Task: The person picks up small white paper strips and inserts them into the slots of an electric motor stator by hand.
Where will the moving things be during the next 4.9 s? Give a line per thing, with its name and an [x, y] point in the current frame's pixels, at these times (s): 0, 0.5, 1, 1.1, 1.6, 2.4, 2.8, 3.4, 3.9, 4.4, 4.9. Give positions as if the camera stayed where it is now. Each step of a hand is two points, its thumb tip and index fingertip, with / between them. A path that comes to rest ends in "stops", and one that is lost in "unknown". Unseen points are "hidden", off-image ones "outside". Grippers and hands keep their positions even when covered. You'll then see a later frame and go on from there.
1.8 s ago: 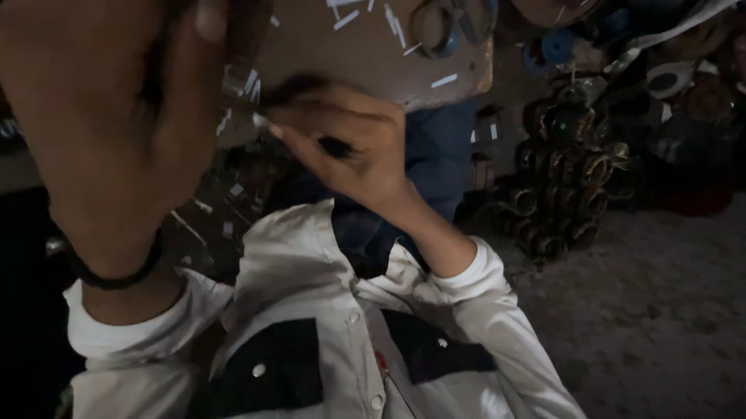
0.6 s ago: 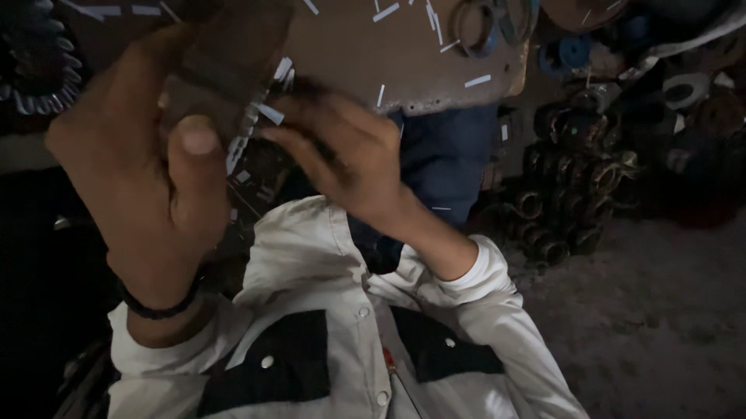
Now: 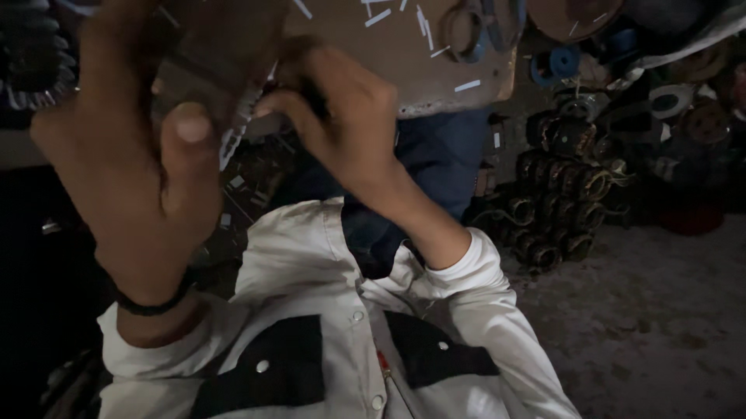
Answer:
metal motor stator: [219, 58] [247, 40] [249, 38] [249, 38] [249, 38] [249, 38] [249, 38] [249, 38] [251, 30] [245, 30] [253, 20]
white paper strip: hidden hidden [375, 111] [374, 123] [379, 172] [366, 169] [361, 171] [336, 147] [294, 42] [301, 51] hidden
left hand: [197, 130]/[160, 24] [235, 80]/[190, 11] [300, 121]/[274, 96] [333, 196]/[310, 174] [374, 188]/[364, 157] [361, 177]/[362, 161] [351, 179]/[357, 170] [305, 175]/[311, 162] [211, 95]/[202, 3] [206, 81]/outside [202, 84]/outside
right hand: [264, 98]/[295, 82] [355, 81]/[377, 1] [390, 129]/[385, 110] [402, 137]/[393, 127] [397, 158]/[404, 149] [393, 156]/[391, 161] [386, 163]/[378, 162] [353, 140]/[352, 134] [306, 57]/[311, 37] [308, 67]/[318, 40] [330, 22]/outside

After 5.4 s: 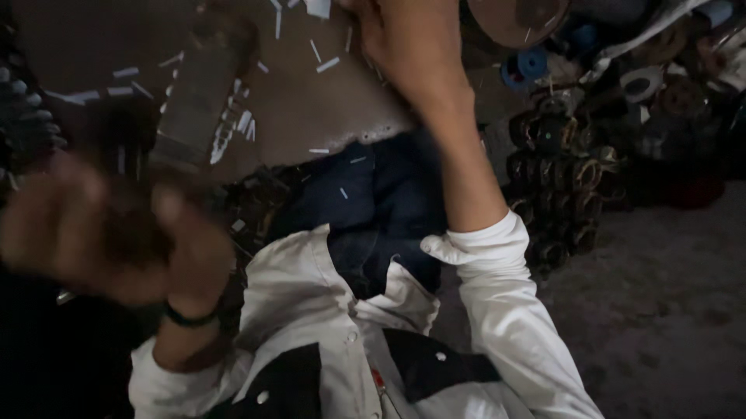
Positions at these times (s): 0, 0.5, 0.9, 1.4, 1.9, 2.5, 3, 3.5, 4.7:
metal motor stator: [203, 91] [203, 91] [203, 91] [203, 91] [203, 91] [219, 87] [218, 75] [216, 79] [207, 87]
white paper strip: hidden hidden [346, 156] [352, 168] [341, 192] [255, 116] [234, 106] [234, 118] hidden
left hand: [170, 203]/[101, 175] [306, 197]/[295, 178] [336, 169]/[321, 152] [343, 178]/[338, 163] [336, 193]/[340, 190] [207, 49]/[213, 65] [185, 66]/[190, 87] [187, 73]/[188, 98] [279, 263]/[270, 225]
right hand: outside/[362, 1] outside/[395, 2] [372, 145]/[370, 124] [375, 151]/[375, 156] [367, 180]/[352, 176] [274, 125]/[275, 109] [247, 117]/[251, 98] [246, 131]/[245, 106] [373, 174]/[365, 154]

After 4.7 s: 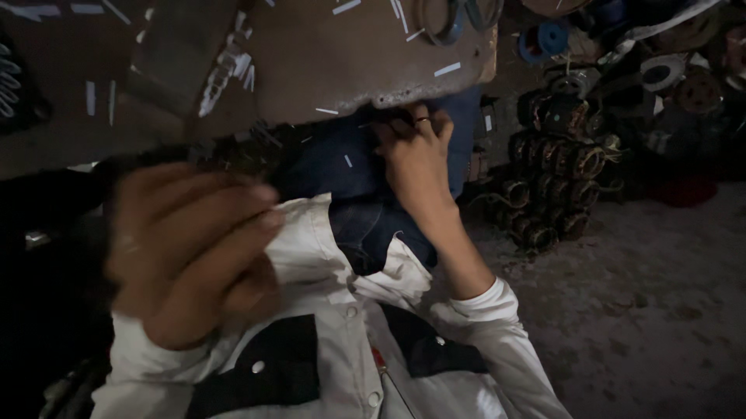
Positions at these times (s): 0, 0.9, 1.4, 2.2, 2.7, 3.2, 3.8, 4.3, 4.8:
metal motor stator: [184, 49] [184, 49] [184, 49] [184, 49] [184, 49] [197, 24] [193, 13] [196, 27] [202, 40]
white paper strip: hidden hidden [375, 166] [348, 181] [310, 109] [255, 49] [266, 50] hidden hidden
left hand: [286, 249]/[277, 203] [358, 168]/[358, 159] [371, 178]/[368, 161] [341, 183]/[347, 183] [246, 162]/[241, 143] [149, 131]/[161, 30] [123, 110]/[170, 44] [127, 117]/[181, 39] [142, 146]/[171, 48]
right hand: [384, 147]/[378, 124] [395, 149]/[376, 125] [393, 162]/[387, 154] [367, 175]/[361, 167] [323, 122]/[329, 109] [269, 65]/[273, 45] [276, 66]/[287, 39] [261, 30]/outside unknown

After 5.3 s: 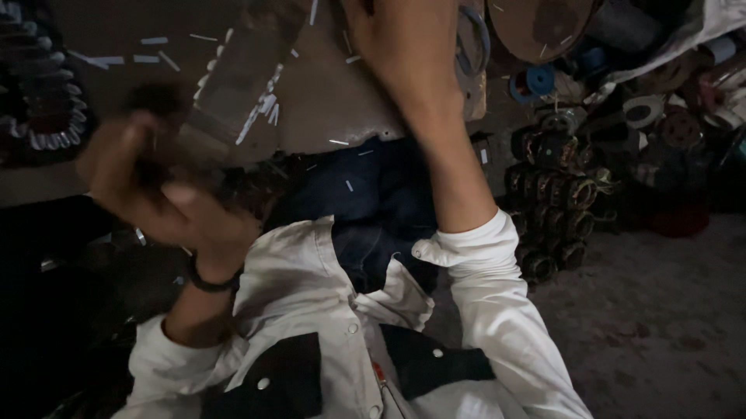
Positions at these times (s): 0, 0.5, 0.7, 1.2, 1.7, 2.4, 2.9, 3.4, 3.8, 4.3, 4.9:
metal motor stator: [242, 72] [242, 72] [242, 72] [242, 72] [242, 72] [260, 28] [250, 27] [246, 33] [246, 29] [234, 40] [245, 61]
white paper strip: hidden [379, 16] [377, 127] [370, 165] [344, 189] [300, 45] [308, 50] [299, 47] hidden hidden hidden
left hand: [167, 189]/[131, 132] [330, 187]/[321, 161] [361, 150]/[351, 117] [361, 171]/[360, 159] [339, 192]/[344, 188] [235, 76]/outside [235, 77]/outside [222, 63]/outside [216, 65]/outside [191, 104]/[197, 1] [186, 243]/[137, 195]
right hand: outside/[367, 2] [415, 19]/[413, 23] [398, 114]/[394, 112] [397, 153]/[389, 147] [366, 183]/[355, 179] [314, 53]/[321, 35] [312, 72]/[326, 37] [315, 51]/[340, 40] [299, 30]/[343, 15] unknown

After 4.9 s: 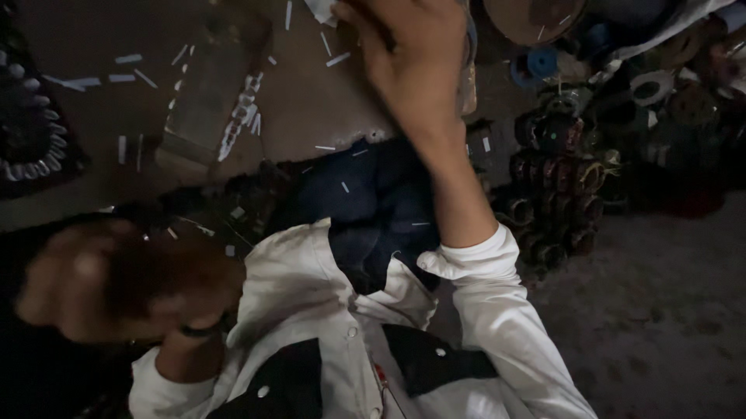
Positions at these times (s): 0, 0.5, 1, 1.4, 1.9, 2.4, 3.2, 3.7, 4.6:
metal motor stator: [212, 91] [212, 91] [212, 91] [212, 91] [216, 63] [216, 39] [214, 36] [211, 40] [227, 59]
white paper strip: hidden [354, 154] [352, 177] [343, 178] [318, 132] [260, 78] [261, 69] hidden hidden
left hand: [167, 271]/[112, 228] [349, 166]/[336, 140] [339, 179]/[341, 167] [336, 181]/[339, 174] [192, 136]/[183, 95] [226, 99]/[196, 80] [224, 90]/[187, 7] [220, 105]/outside [193, 26]/[182, 107]
right hand: [349, 4]/outside [374, 134]/[380, 114] [382, 164]/[367, 158] [366, 163]/[349, 156] [333, 133]/[336, 122] [276, 88]/[279, 68] [275, 84]/[279, 57] [272, 60]/[302, 25] [317, 12]/[319, 3]

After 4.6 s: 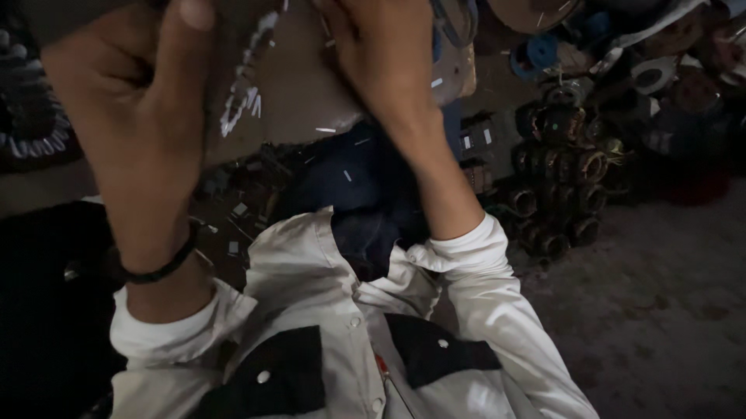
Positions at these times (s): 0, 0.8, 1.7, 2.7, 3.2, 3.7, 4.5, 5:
metal motor stator: [233, 52] [253, 30] [242, 41] [262, 37] [223, 32] [209, 41] [210, 33] [231, 29]
white paper strip: hidden hidden [353, 167] [289, 95] [264, 82] [260, 88] hidden hidden
left hand: [199, 19]/[190, 101] outside/[183, 2] [340, 168]/[342, 159] [277, 3]/[267, 11] [236, 31]/[246, 36] [209, 47]/[227, 37] [228, 57]/[229, 51] outside/[271, 14]
right hand: [323, 4]/outside outside [366, 149]/[363, 146] [307, 108]/[311, 92] [273, 91]/[281, 70] [274, 104]/[280, 77] [337, 35]/outside [322, 146]/[331, 98]

